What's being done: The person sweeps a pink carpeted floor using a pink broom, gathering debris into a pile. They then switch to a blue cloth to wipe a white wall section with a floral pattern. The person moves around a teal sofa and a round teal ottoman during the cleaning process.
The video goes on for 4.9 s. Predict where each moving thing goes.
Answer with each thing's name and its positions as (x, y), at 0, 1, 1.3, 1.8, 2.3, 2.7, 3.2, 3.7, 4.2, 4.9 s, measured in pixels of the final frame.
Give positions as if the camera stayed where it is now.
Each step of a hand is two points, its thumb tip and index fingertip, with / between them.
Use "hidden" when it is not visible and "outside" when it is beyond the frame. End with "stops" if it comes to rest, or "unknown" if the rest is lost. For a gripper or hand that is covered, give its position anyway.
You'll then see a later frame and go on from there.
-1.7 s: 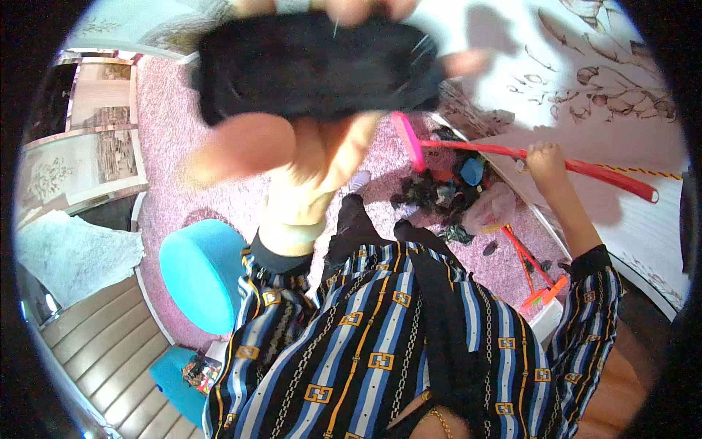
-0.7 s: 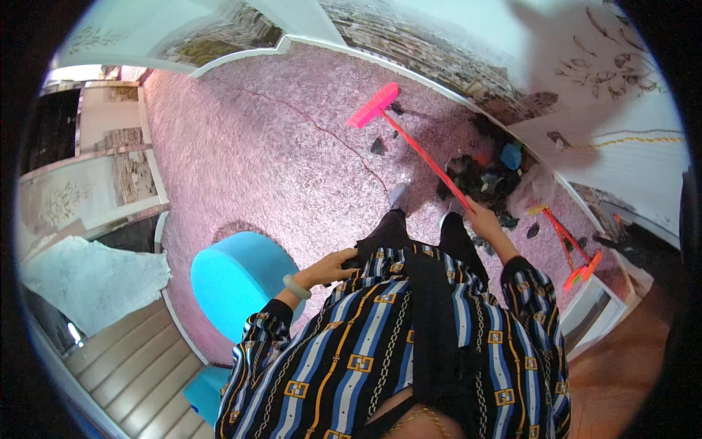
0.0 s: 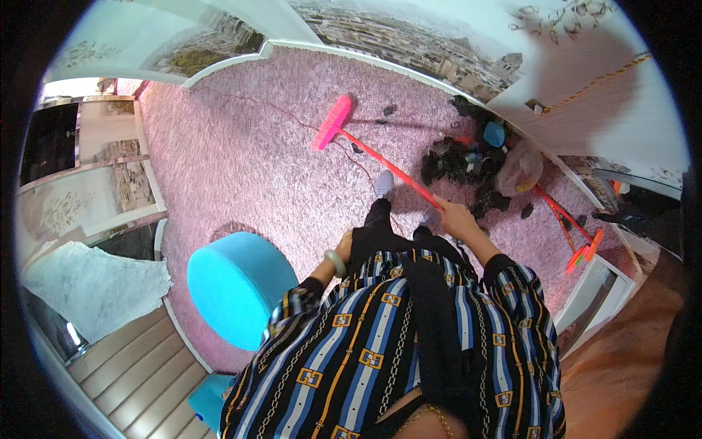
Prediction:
pink broom with red handle: (382, 161) (524, 215) (495, 191) (459, 170) (446, 191) (509, 203) (482, 209) (522, 212) (509, 289) (495, 250)
left hand: (363, 243)/(365, 237) (358, 262)/(360, 254) (353, 262)/(353, 261) (359, 250)/(359, 248) (458, 236)/(472, 209) (513, 241)/(514, 232) (494, 248)/(495, 242) (523, 258)/(523, 251) (521, 301)/(518, 294) (481, 283)/(481, 278)
right hand: (446, 212)/(440, 196) (560, 279)/(555, 254) (527, 284)/(528, 268) (483, 227)/(483, 220) (466, 249)/(465, 232) (535, 260)/(529, 250) (512, 246)/(510, 236) (535, 249)/(528, 250) (500, 256)/(492, 260) (499, 233)/(491, 234)

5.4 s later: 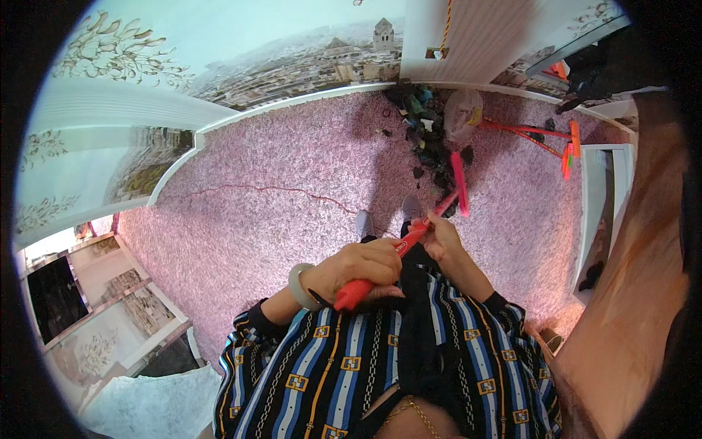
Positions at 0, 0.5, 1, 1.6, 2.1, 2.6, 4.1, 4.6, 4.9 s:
pink broom with red handle: (421, 227) (405, 209) (424, 213) (409, 173) (386, 210) (368, 220) (480, 112) (490, 179) (495, 184)
left hand: (397, 295)/(389, 289) (391, 243)/(368, 248) (399, 293)/(370, 286) (415, 225)/(383, 227) (344, 329)/(299, 327) (334, 324)/(321, 311) (477, 216)/(465, 210) (521, 183)/(502, 156) (492, 175)/(487, 178)
right hand: (431, 209)/(423, 215) (403, 196)/(407, 198) (427, 191)/(430, 198) (405, 158)/(410, 161) (385, 186)/(389, 194) (378, 187)/(389, 197) (500, 104)/(502, 107) (522, 170)/(531, 175) (522, 172)/(520, 181)

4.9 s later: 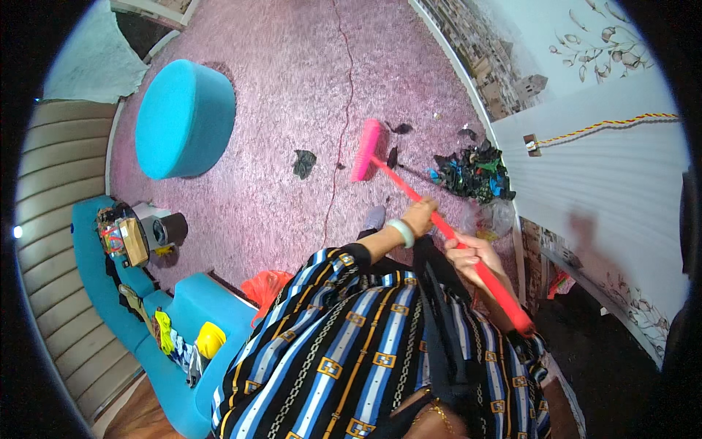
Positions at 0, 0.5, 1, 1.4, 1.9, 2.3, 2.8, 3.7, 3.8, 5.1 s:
pink broom with red handle: (434, 215) (429, 207) (340, 203) (415, 205) (300, 187) (319, 190) (416, 206) (427, 198) (419, 200) (476, 231)
left hand: (440, 217)/(435, 212) (447, 228)/(444, 221) (353, 200)/(342, 201) (446, 236)/(439, 230) (302, 182)/(302, 178) (349, 207)/(341, 204) (447, 235)/(447, 234) (455, 230)/(455, 224) (448, 231)/(448, 224) (465, 232)/(465, 225)
right hand: (460, 232)/(452, 234) (488, 264)/(472, 247) (374, 222)/(365, 224) (482, 298)/(473, 278) (337, 218)/(328, 216) (373, 234)/(364, 230) (522, 372)/(517, 339) (529, 307)/(524, 312) (521, 305)/(516, 308) (537, 299)/(541, 297)

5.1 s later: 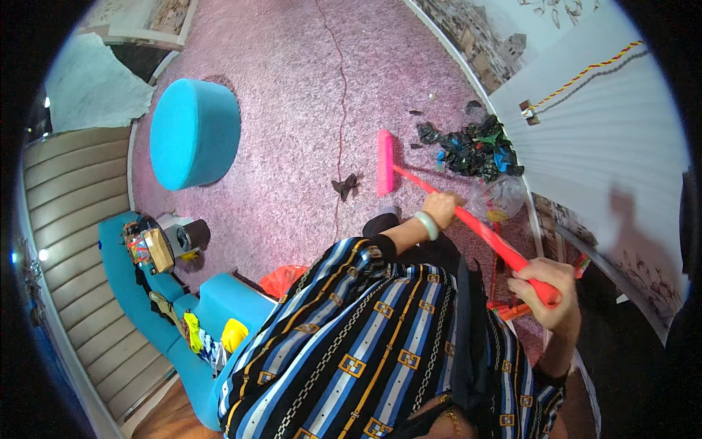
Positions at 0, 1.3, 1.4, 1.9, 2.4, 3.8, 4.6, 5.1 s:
pink broom with red handle: (458, 212) (472, 206) (440, 220) (436, 209) (469, 173) (502, 233) (518, 210) (558, 205)
left hand: (459, 214)/(459, 206) (470, 208)/(474, 199) (439, 225)/(440, 217) (439, 209)/(437, 205) (464, 172)/(461, 168) (499, 235)/(493, 225) (512, 208)/(510, 201) (552, 208)/(547, 199)
right hand: (517, 285)/(522, 283) (534, 318)/(543, 312) (517, 303)/(525, 297) (502, 252)/(506, 250) (522, 262)/(518, 267) (544, 350)/(544, 352) (569, 313)/(569, 317) (637, 263)/(634, 270)

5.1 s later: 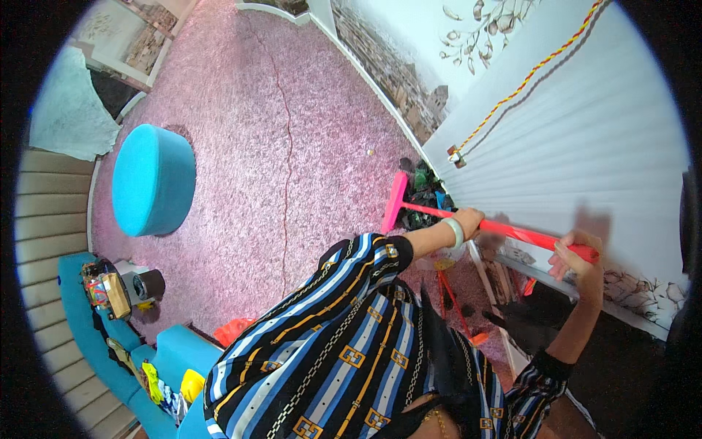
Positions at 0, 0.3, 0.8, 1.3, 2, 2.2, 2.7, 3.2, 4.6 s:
pink broom with red handle: (483, 225) (471, 209) (467, 234) (473, 241) (463, 215) (476, 220) (470, 186) (436, 150) (276, 269)
left hand: (483, 232)/(478, 226) (466, 217)/(463, 210) (485, 268)/(490, 266) (466, 249)/(464, 241) (348, 197)/(348, 193) (303, 205)/(300, 206) (299, 207)/(300, 206) (299, 209)/(299, 208) (297, 239)/(294, 251)
right hand: (559, 246)/(559, 253) (553, 240)/(551, 246) (556, 307)/(550, 315) (545, 281)/(547, 278) (589, 217)/(584, 225) (591, 209)/(582, 220) (564, 133)/(556, 148) (522, 77)/(522, 77) (295, 269)/(315, 261)

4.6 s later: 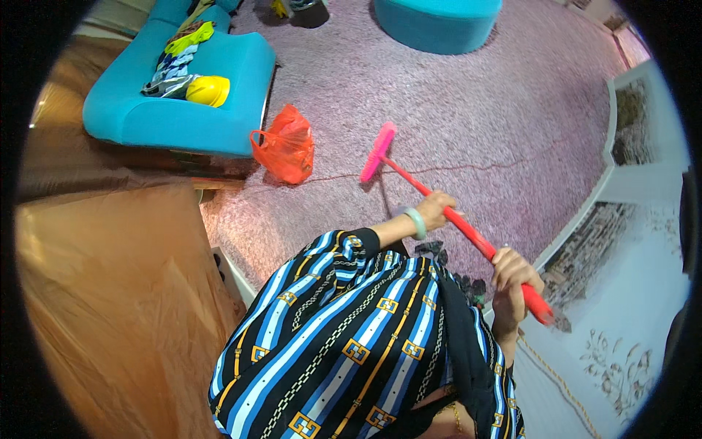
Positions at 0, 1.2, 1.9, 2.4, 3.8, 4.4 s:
pink broom with red handle: (449, 213) (441, 177) (457, 212) (456, 252) (455, 310) (442, 350)
left hand: (460, 217)/(445, 213) (451, 170)/(441, 172) (459, 199)/(450, 198) (448, 245)/(441, 238) (440, 290)/(443, 286) (431, 331)/(435, 329)
right hand: (510, 283)/(508, 293) (484, 228)/(500, 239) (472, 280)/(477, 294) (439, 323)/(438, 337) (449, 372)/(448, 377) (420, 414)/(412, 418)

